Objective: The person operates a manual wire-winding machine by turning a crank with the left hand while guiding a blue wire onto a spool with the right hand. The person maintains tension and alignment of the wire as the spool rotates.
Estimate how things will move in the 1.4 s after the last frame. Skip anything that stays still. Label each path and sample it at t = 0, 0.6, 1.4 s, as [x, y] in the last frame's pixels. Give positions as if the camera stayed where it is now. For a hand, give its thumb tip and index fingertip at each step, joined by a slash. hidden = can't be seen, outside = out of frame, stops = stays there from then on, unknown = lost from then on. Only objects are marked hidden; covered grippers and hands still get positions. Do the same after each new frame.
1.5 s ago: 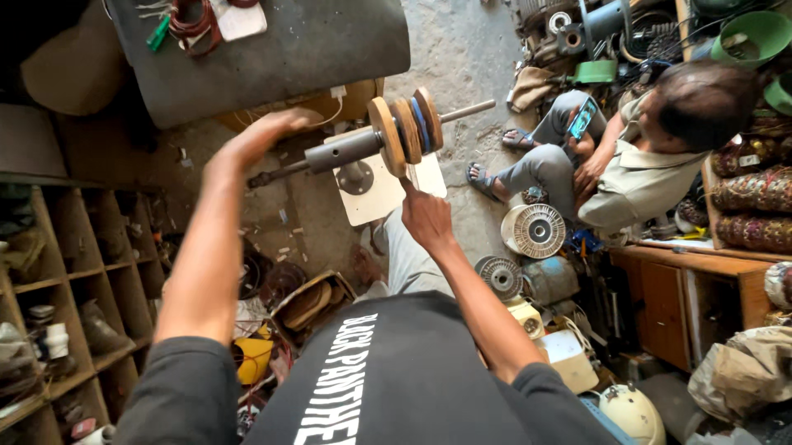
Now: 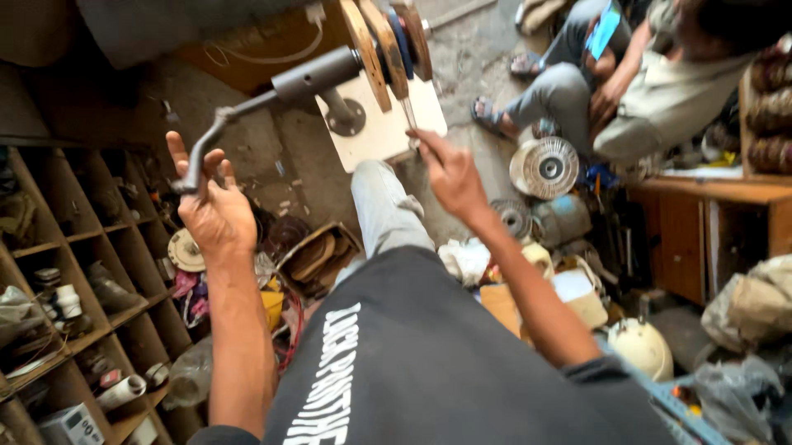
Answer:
metal crank handle: [213, 131] [210, 107] [198, 118]
left hand: [186, 166]/[169, 138] [161, 67]/[155, 54] [146, 111]/[122, 76]

